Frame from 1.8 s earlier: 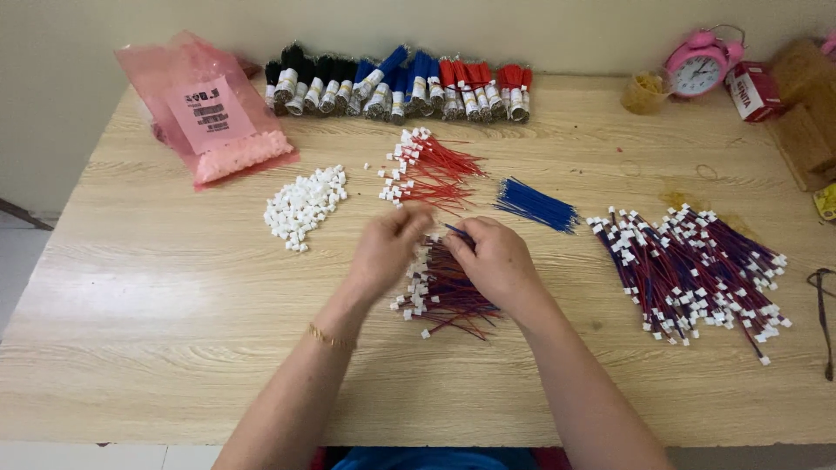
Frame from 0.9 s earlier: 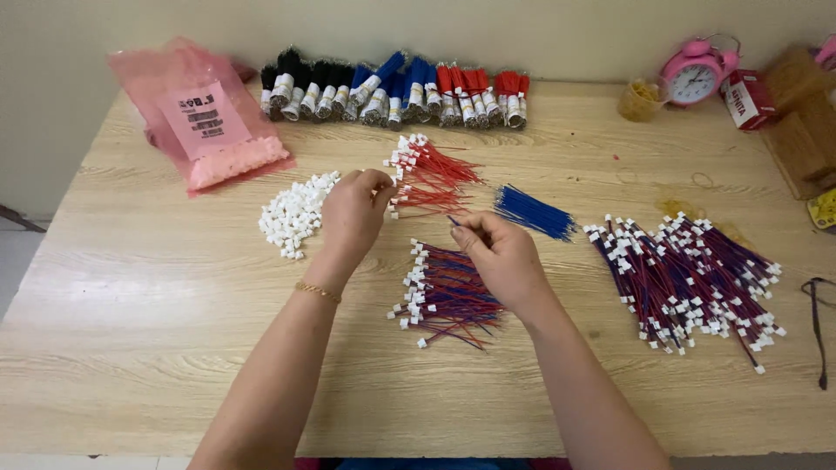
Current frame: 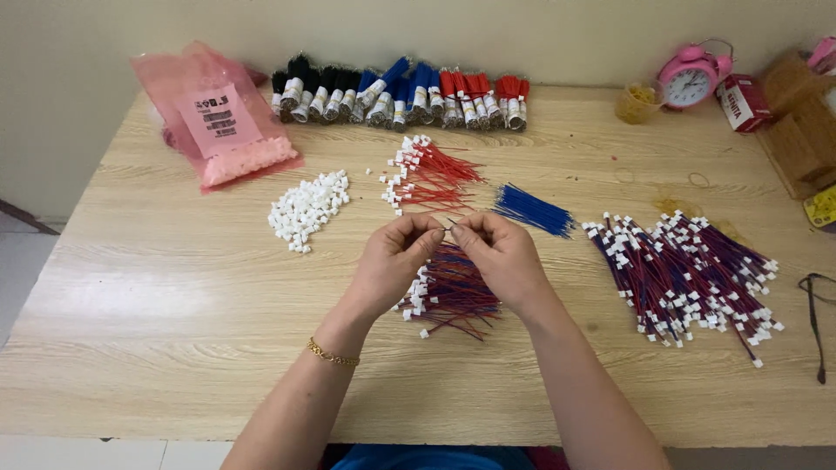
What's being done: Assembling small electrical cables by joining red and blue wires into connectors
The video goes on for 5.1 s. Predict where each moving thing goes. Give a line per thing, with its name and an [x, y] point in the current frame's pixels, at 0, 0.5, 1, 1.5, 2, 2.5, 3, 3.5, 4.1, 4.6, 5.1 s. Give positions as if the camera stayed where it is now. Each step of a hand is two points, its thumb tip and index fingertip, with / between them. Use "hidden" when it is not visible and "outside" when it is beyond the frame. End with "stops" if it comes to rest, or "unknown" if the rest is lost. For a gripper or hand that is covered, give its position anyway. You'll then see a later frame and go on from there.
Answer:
small bunch of blue wires: [465, 230] [477, 232] [474, 232] [475, 233] [464, 235] [467, 235] [456, 237] [460, 238] [459, 234] [438, 244] [428, 260]
red wire with white connector: hidden hidden hidden hidden hidden hidden hidden hidden hidden [405, 205] [432, 239]
left hand: [442, 231]/[442, 233] [425, 226]/[435, 223] [425, 224]/[437, 222] [430, 223]/[439, 220] [429, 223]/[436, 221] [430, 227]/[437, 225] [430, 227]/[438, 225] [385, 192]/[388, 185] [420, 202]/[417, 196] [408, 210]/[405, 203] [418, 246]/[415, 230]
right hand: [455, 227]/[452, 230] [452, 238]/[453, 240] [454, 237]/[455, 243] [453, 235]/[457, 244] [446, 235]/[453, 244] [450, 235]/[451, 244] [441, 233]/[444, 238] [450, 240]/[454, 243] [453, 235]/[453, 243] [436, 245]/[431, 244] [433, 263]/[432, 260]

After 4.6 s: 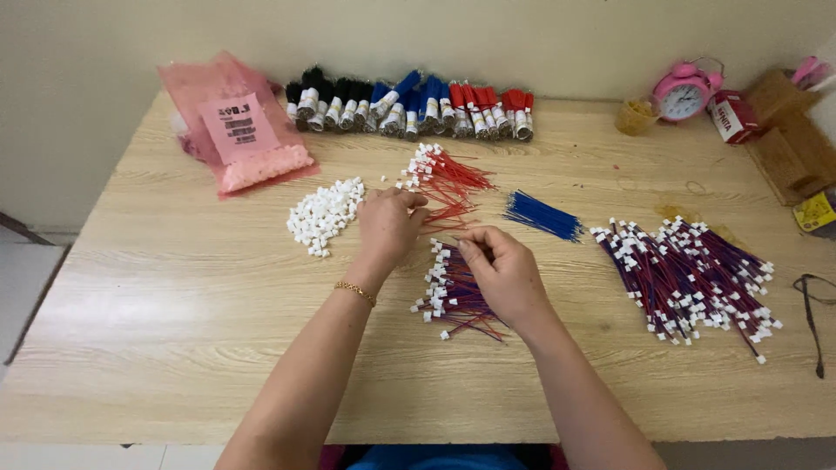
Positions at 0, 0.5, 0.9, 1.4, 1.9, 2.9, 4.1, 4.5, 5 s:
small bunch of blue wires: [466, 242] [462, 255] [448, 242] [457, 238] [465, 235] hidden hidden hidden hidden
bunch of blue wires: hidden hidden hidden hidden hidden hidden [550, 174] [524, 181] [481, 211]
red wire with white connector: [423, 208] [458, 238] [436, 238] [445, 237] [455, 234] hidden hidden hidden hidden
red wire with white connector: hidden hidden hidden hidden hidden [417, 216] [425, 185] [426, 180] [448, 211]
left hand: [426, 212]/[424, 205] [446, 244]/[441, 229] [427, 241]/[430, 227] [434, 238]/[440, 227] [445, 237]/[449, 229] [411, 220]/[413, 209] [409, 197]/[419, 188] [421, 184]/[423, 171] [447, 216]/[446, 213]
right hand: [464, 243]/[458, 242] [468, 258]/[466, 255] [454, 242]/[454, 239] [458, 242]/[461, 239] [465, 236]/[470, 236] [508, 219]/[510, 211] [553, 181]/[551, 180] [512, 185]/[509, 181] [467, 215]/[464, 213]

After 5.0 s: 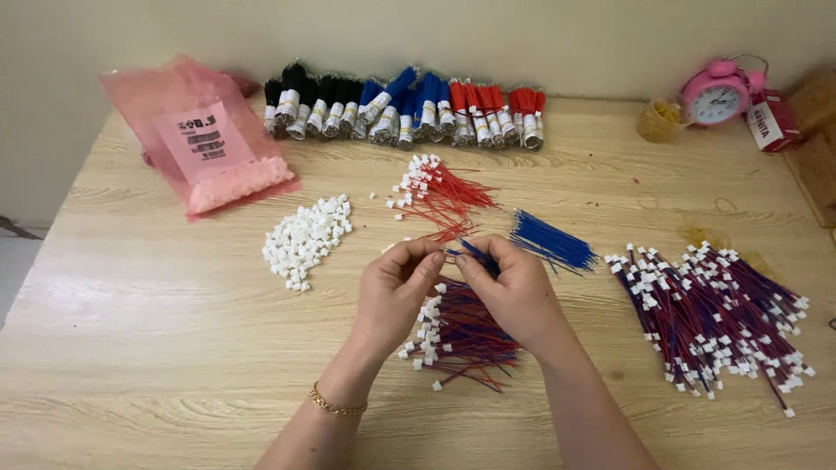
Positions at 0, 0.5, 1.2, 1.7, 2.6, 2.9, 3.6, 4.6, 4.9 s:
bunch of blue wires: [478, 256] [479, 264] [476, 261] [476, 264] [476, 268] [476, 265] [459, 279] [471, 270] [470, 272]
red wire with white connector: [440, 252] [441, 259] [442, 265] [444, 266] [456, 272] hidden hidden hidden hidden
red wire with white connector: hidden hidden hidden hidden hidden [424, 261] [427, 258] [436, 271] [437, 272]
left hand: [439, 259]/[439, 252] [433, 262]/[436, 254] [431, 260]/[441, 253] [432, 262]/[442, 255] [425, 281]/[420, 264] [410, 273]/[407, 267] [409, 255]/[411, 248] [428, 260]/[437, 261] [426, 261]/[436, 261]
right hand: [462, 261]/[459, 256] [455, 267]/[455, 267] [456, 270]/[460, 269] [457, 273]/[460, 271] [473, 270]/[467, 275] [477, 272]/[472, 275] [451, 284]/[443, 277] [451, 272]/[453, 275] [450, 272]/[454, 278]

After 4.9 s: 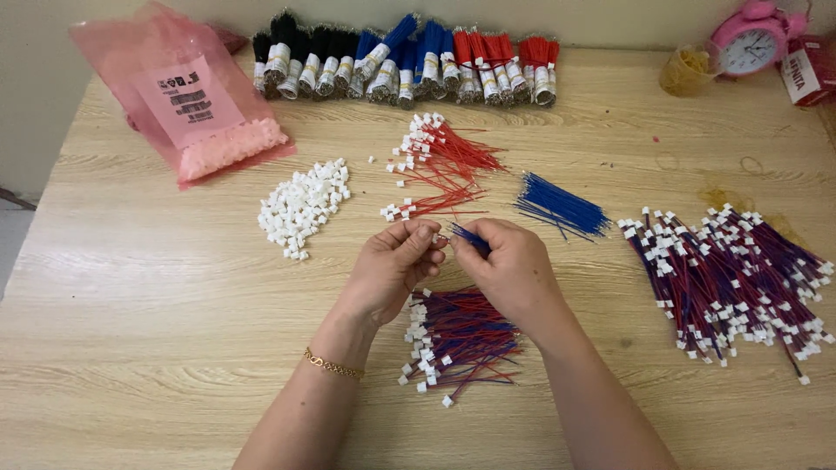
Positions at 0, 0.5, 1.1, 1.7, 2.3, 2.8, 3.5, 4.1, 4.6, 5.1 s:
bunch of blue wires: [473, 239] [466, 238] [451, 260] [480, 234] [478, 233] [487, 237] [485, 239] [487, 239] [480, 241] [480, 242]
red wire with white connector: [438, 239] [440, 241] [437, 266] [456, 276] stops
red wire with white connector: hidden hidden hidden hidden [419, 210] [431, 203] [445, 235] stops
left hand: [427, 228]/[438, 228] [430, 228]/[439, 229] [425, 255]/[427, 250] [414, 223]/[404, 216] [417, 216]/[409, 207] [421, 210]/[420, 203] [443, 236]/[446, 238] [440, 228]/[441, 234] stops
right hand: [452, 239]/[457, 246] [455, 243]/[460, 243] [458, 267]/[454, 270] [468, 235]/[470, 243] [468, 232]/[459, 234] [467, 235]/[463, 235] [462, 243]/[463, 243] stops

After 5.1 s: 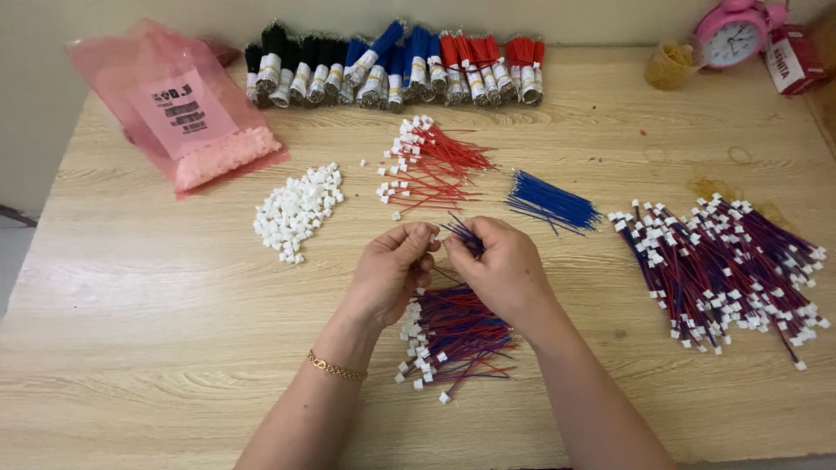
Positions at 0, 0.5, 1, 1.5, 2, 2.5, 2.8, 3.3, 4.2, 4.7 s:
red wire with white connector: [435, 238] [438, 239] [436, 240] [438, 240] [442, 243] [444, 243] [441, 255] [451, 278] hidden hidden
red wire with white connector: hidden hidden hidden hidden hidden hidden hidden [401, 199] [428, 237] [439, 241]
left hand: [425, 223]/[435, 233] [428, 224]/[439, 234] [428, 226]/[436, 233] [427, 228]/[435, 236] [438, 242]/[447, 238] [438, 242]/[448, 242] [441, 248]/[445, 247] [391, 209]/[387, 202] [429, 240]/[430, 238] [436, 242]/[438, 240]

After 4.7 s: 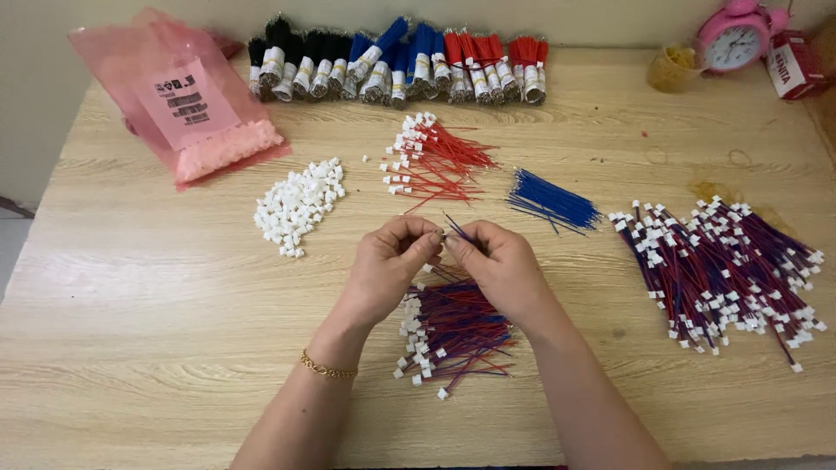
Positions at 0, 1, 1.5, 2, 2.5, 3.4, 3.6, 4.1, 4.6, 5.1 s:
bunch of blue wires: [462, 236] [479, 240] [477, 240] [476, 240] [475, 244] [462, 251] [465, 238] [469, 229] [463, 233] [462, 232]
red wire with white connector: [440, 236] [440, 240] [441, 239] [441, 237] [443, 241] [449, 260] stops
red wire with white connector: [423, 201] [423, 201] [423, 201] [423, 201] [423, 201] [423, 201] [423, 202] [436, 202] [440, 225] [444, 231]
left hand: [437, 237]/[439, 235] [433, 238]/[437, 229] [435, 240]/[440, 230] [432, 238]/[440, 226] [432, 241]/[440, 230] [411, 227]/[408, 209] [411, 219]/[404, 209] [416, 209]/[413, 205] [437, 229]/[438, 224] [435, 229]/[440, 226]
right hand: [451, 239]/[445, 244] [458, 246]/[458, 244] [458, 245]/[462, 246] [455, 246]/[457, 248] [453, 246]/[458, 253] [455, 252]/[453, 252] [457, 246]/[461, 248] [461, 232]/[458, 238] [459, 234]/[452, 243] [457, 231]/[449, 241]

